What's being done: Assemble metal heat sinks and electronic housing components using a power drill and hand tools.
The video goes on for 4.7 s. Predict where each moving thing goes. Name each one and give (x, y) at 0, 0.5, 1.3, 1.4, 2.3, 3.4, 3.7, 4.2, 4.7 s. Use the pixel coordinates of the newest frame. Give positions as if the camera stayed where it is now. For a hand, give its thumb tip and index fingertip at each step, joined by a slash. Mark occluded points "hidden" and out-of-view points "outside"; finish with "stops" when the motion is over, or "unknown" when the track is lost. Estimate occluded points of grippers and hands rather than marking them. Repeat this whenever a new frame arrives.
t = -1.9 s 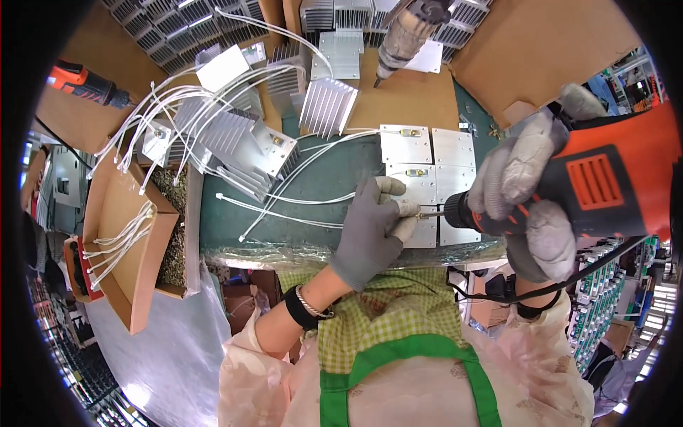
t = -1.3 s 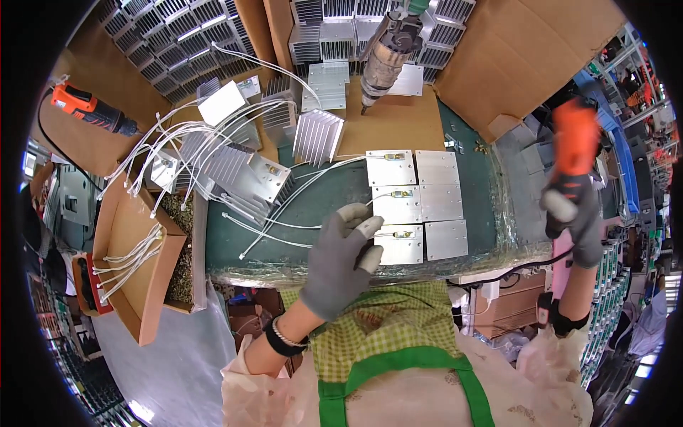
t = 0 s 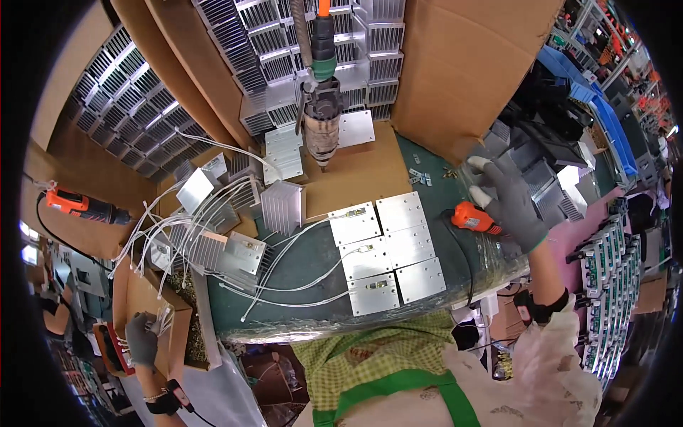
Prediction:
orange and black electric screwdriver: (482, 222) (482, 222) (482, 222) (482, 222) (482, 222) (482, 222) (482, 222) (492, 220) (527, 206)
white wire with sensor tip: hidden hidden (115, 343) (101, 343) (273, 223) (286, 218) (291, 222) (294, 222) (288, 225)
left hand: (155, 325)/(153, 320) (159, 331)/(153, 316) (86, 312)/(85, 301) (56, 320)/(54, 309) (350, 220)/(352, 207) (386, 216)/(389, 197) (395, 217)/(398, 201) stops
right hand: (475, 192)/(474, 160) (447, 170)/(439, 156) (454, 166)/(449, 158) (462, 158)/(457, 150) (416, 214)/(418, 206) (411, 209)/(417, 203) (412, 211)/(417, 204) (494, 228)/(500, 188) (523, 230)/(542, 196)

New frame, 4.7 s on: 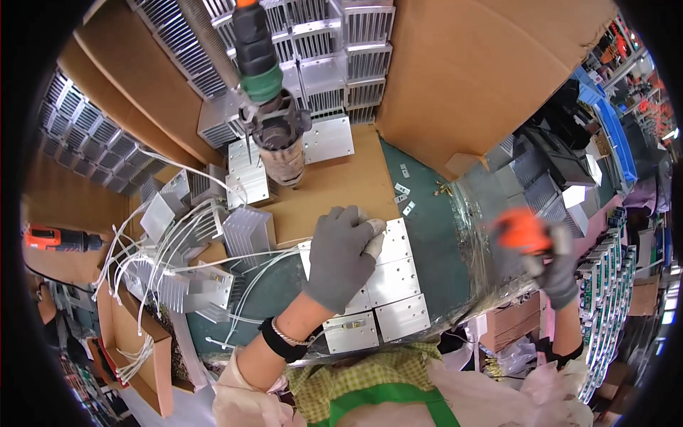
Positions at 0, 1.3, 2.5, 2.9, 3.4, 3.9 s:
orange and black electric screwdriver: (528, 235) (580, 183) (566, 166) (558, 156) (557, 172) (521, 141)
right hand: (521, 258)/(548, 228) (545, 186)/(539, 156) (516, 196)/(505, 161) (497, 197)/(490, 160) (484, 220)/(482, 178) (439, 202)/(442, 148)

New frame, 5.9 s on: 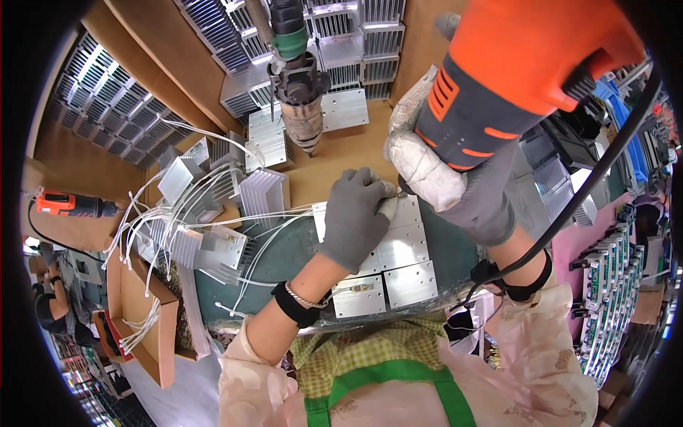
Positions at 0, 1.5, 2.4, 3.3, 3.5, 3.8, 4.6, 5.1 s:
orange and black electric screwdriver: (486, 101) (496, 80) (499, 240) stops
white wire with sensor tip: hidden hidden hidden hidden (69, 265) (200, 282) (275, 267) (279, 265)
left hand: (390, 197)/(392, 192) (391, 199)/(392, 194) (152, 326)/(143, 311) unknown
right hand: (395, 130)/(405, 99) (424, 120)/(422, 90) (504, 234)/(512, 193) (462, 174)/(456, 158) (425, 153)/(420, 140) (433, 158)/(428, 148) (418, 232)/(422, 225) (423, 247)/(426, 230)

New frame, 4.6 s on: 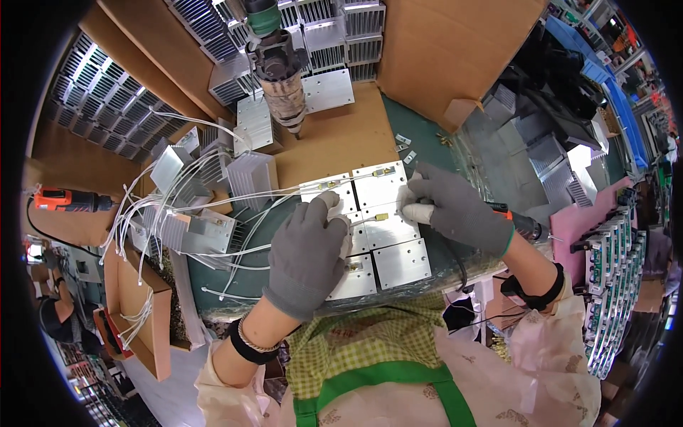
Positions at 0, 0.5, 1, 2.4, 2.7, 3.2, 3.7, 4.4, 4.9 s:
orange and black electric screwdriver: (508, 218) (508, 218) (508, 218) (490, 211) (493, 217) (593, 131) (563, 110) (573, 167) (565, 171)
white wire with sensor tip: (261, 248) (266, 246) (274, 242) (289, 251) stops
left hand: (343, 231)/(339, 222) (344, 235)/(344, 222) (347, 239)/(347, 228) (387, 219)/(388, 208) (386, 221)/(388, 209) (387, 221)/(389, 209) stops
right hand: (409, 210)/(413, 203) (415, 226)/(417, 208) (407, 216)/(414, 205) (480, 224)/(489, 175) (489, 235)/(506, 192) (574, 112)/(570, 100) (523, 96)/(556, 69) (589, 180)/(576, 123) (581, 184)/(564, 122)

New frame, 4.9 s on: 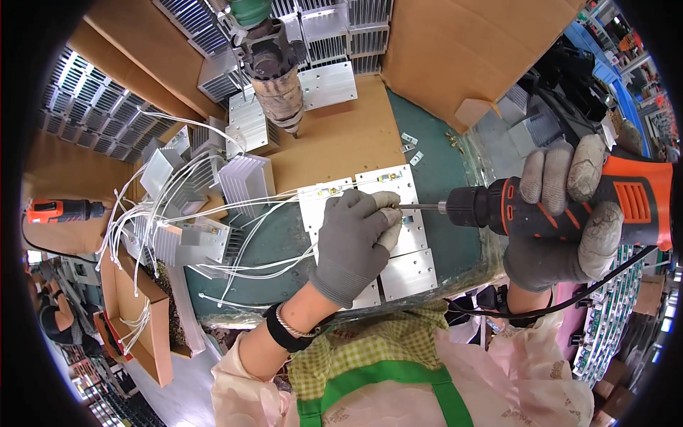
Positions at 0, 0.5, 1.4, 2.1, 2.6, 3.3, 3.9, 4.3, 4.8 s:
orange and black electric screwdriver: (592, 203) (601, 197) (595, 216) (560, 181) (550, 162) (551, 161) (646, 174) (493, 207) (493, 207)
white wire with sensor tip: (292, 260) (286, 261) (293, 253) (308, 246) (308, 243) (308, 241) (308, 239) (265, 225) (265, 225)
left hand: (396, 227)/(399, 215) (392, 228)/(396, 219) (396, 222)/(397, 215) (397, 220)/(398, 213) (396, 220)/(397, 211) (401, 218)/(399, 209) (397, 223)/(398, 210) (247, 341)/(227, 321) (156, 305)/(154, 300)
right hand: (609, 224)/(598, 149) (601, 213)/(592, 137) (578, 258)/(551, 190) (405, 227)/(425, 184) (411, 220)/(429, 173) (417, 219)/(444, 124) (559, 230)/(551, 90) (498, 208)/(508, 165) (485, 185)/(493, 124)

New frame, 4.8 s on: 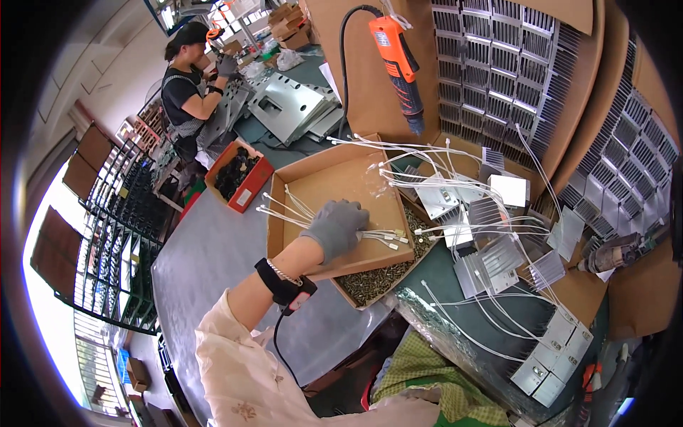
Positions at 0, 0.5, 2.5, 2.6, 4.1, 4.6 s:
white wire with sensor tip: (320, 222) (314, 187) (497, 348) (498, 348) (524, 342) (525, 345)
left hand: (355, 231)/(357, 226) (303, 191)/(308, 184) (529, 371)/(532, 365) (529, 371)/(533, 365) (537, 384)/(551, 377) (541, 383)/(551, 379)
right hand: (597, 374)/(624, 346) (633, 354)/(644, 337) (552, 396)/(559, 389) stops

